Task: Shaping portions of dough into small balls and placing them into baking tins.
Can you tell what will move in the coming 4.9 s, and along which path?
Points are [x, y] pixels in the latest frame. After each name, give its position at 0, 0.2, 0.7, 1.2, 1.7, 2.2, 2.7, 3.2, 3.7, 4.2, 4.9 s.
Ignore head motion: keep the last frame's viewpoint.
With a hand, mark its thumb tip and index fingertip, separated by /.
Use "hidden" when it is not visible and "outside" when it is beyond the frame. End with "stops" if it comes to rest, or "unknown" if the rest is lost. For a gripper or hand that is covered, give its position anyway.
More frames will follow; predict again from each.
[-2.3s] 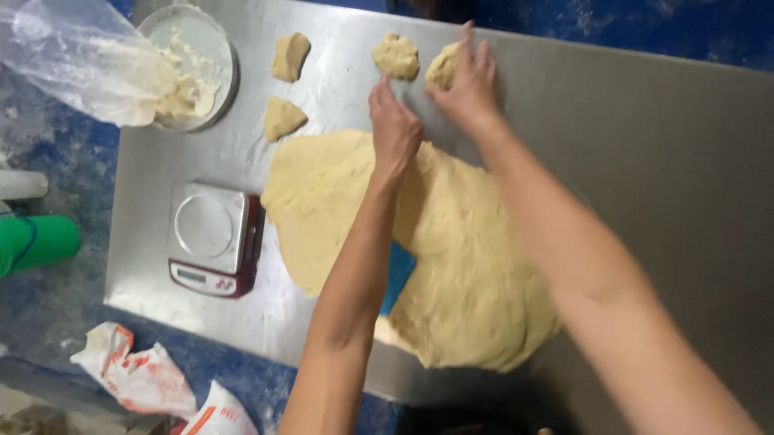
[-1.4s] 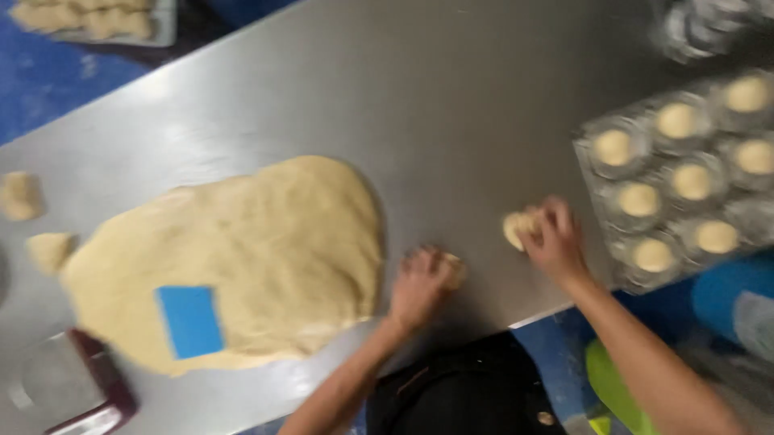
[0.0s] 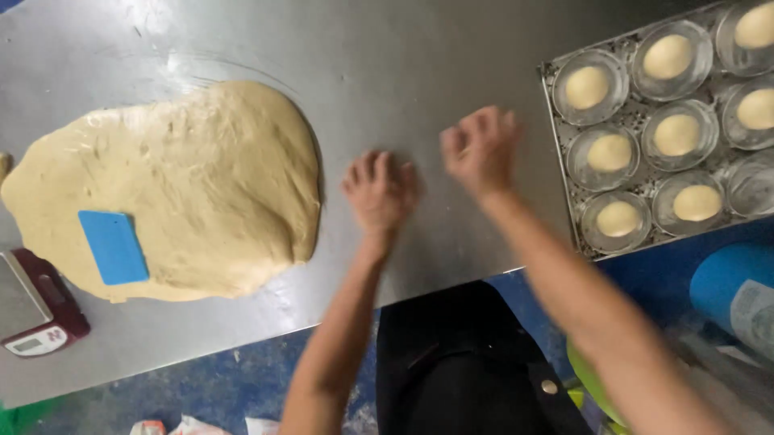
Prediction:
small dough portion: [469, 143] [468, 193] [485, 181] [481, 154] [458, 154] [451, 185] [473, 202] [491, 176] [485, 164] [482, 185] [558, 199]
small dough portion: [389, 181] [391, 236] [378, 220] [376, 199] [390, 176] [406, 191] [391, 220] [375, 210] [373, 182] [381, 202] [388, 227]
left hand: [406, 167]/[387, 153] [408, 234]/[403, 215] [394, 216]/[374, 201] [393, 190]/[372, 173] [409, 161]/[393, 144] [426, 189]/[423, 168] [408, 220]/[408, 198] [392, 203]/[381, 192] [396, 172]/[387, 161] [411, 203]/[386, 173] [405, 228]/[394, 204]
right hand: [450, 132]/[464, 129] [455, 207]/[457, 199] [467, 183]/[482, 172] [462, 158]/[477, 146] [434, 156]/[447, 144] [430, 186]/[436, 168] [465, 199]/[470, 182] [476, 172]/[488, 159] [467, 158]/[477, 151] [459, 188]/[474, 158] [541, 203]/[554, 181]

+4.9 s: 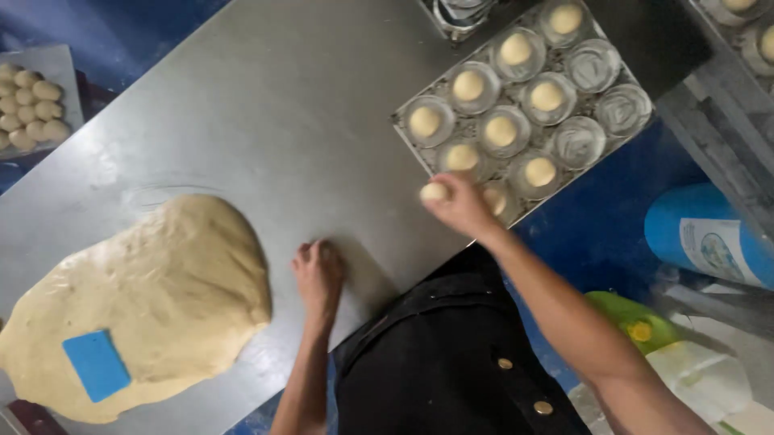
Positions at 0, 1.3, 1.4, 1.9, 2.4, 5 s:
small dough portion: [434, 193] [608, 69] [608, 69] [608, 69] [608, 69] hidden
small dough portion: [321, 260] [612, 135] [606, 140] [598, 130] [635, 129] hidden
left hand: [336, 257]/[321, 240] [575, 172]/[587, 141] [567, 170]/[590, 141] [553, 146]/[554, 141] [573, 151]/[578, 147] [14, 308]/[2, 303]
right hand: [427, 201]/[432, 182] [621, 147]/[621, 134] [614, 153]/[614, 140] [602, 153]/[599, 142] [599, 148]/[599, 144] [437, 188]/[446, 182]

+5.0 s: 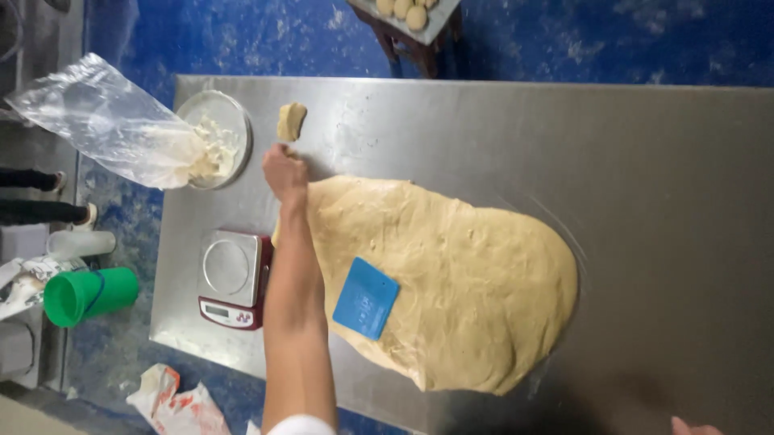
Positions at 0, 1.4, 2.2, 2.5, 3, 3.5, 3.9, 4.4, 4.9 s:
small dough portion: [288, 155] [656, 423] [673, 375] [729, 388] [702, 371] [682, 390] [694, 392] [705, 417] [728, 413]
left hand: [294, 158]/[289, 146] [545, 395]/[551, 361] [548, 400]/[562, 365] [626, 386]/[641, 348] [637, 383]/[650, 342] [641, 383]/[654, 343] [640, 384]/[652, 344] [637, 378]/[647, 337] [636, 376]/[648, 337]
right hand: [727, 399]/[741, 401] [640, 402]/[660, 397] [662, 368]/[679, 368] [694, 375]/[718, 369] [668, 357]/[686, 359] [662, 383]/[677, 378] [676, 385]/[691, 384] [683, 409]/[697, 399] [710, 400]/[732, 397]

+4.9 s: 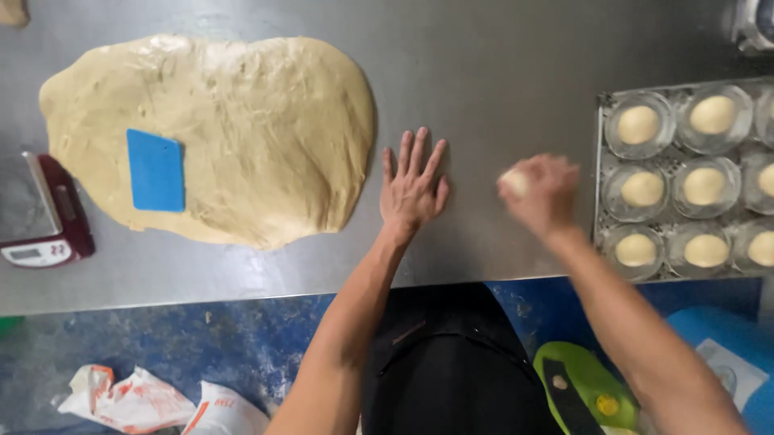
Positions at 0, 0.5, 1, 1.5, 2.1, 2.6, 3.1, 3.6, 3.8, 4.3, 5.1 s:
small dough portion: [516, 182] [524, 147] [503, 150] [482, 164] [508, 169] [515, 165] [700, 232] [738, 226] [726, 229] stops
left hand: [445, 177]/[442, 138] [444, 178]/[441, 137] [444, 177]/[441, 138] [442, 176]/[439, 136] [445, 176]/[441, 136] [446, 184]/[443, 148] [417, 184]/[408, 150] [476, 205]/[445, 186] [564, 241]/[553, 212] [678, 290]/[696, 251] [660, 280]/[685, 245]
right hand: [503, 177]/[517, 168] [499, 152]/[512, 141] [481, 147]/[493, 140] [474, 162]/[485, 155] [490, 193]/[524, 157] [515, 176]/[527, 159] [741, 260]/[767, 241] outside [769, 253]/outside outside [743, 271]/outside

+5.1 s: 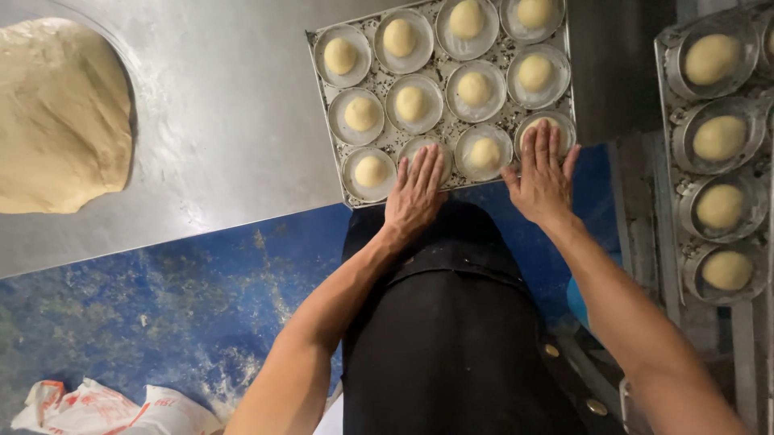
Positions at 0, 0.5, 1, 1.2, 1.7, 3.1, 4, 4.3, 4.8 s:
left hand: [444, 193]/[440, 154] [440, 193]/[435, 153] [432, 195]/[435, 154] [410, 193]/[388, 154] [390, 189]/[364, 155] [377, 194]/[351, 160] [373, 128]/[342, 92] [374, 132]/[343, 96] [353, 69]/[317, 35]
right hand: [504, 167]/[534, 126] [511, 164]/[537, 125] [463, 169]/[474, 138] [455, 177]/[474, 134] [442, 182]/[453, 141] [399, 192]/[402, 147] [377, 134]/[381, 85] [380, 140]/[384, 89] [375, 60]/[387, 19]

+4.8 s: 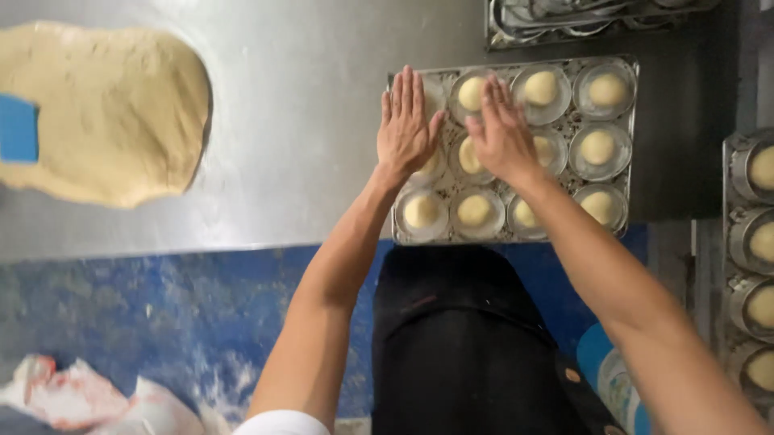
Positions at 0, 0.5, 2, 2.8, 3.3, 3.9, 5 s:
left hand: [439, 120]/[413, 82] [445, 120]/[424, 77] [491, 186]/[480, 143] [497, 214]/[481, 170] [516, 223]/[494, 181] outside [458, 217]/[438, 181]
right hand: [466, 119]/[484, 84] [445, 129]/[464, 86] [509, 174]/[538, 132] [587, 104]/[628, 67] [576, 95]/[610, 64] [610, 136]/[636, 103] [647, 149]/[626, 136]

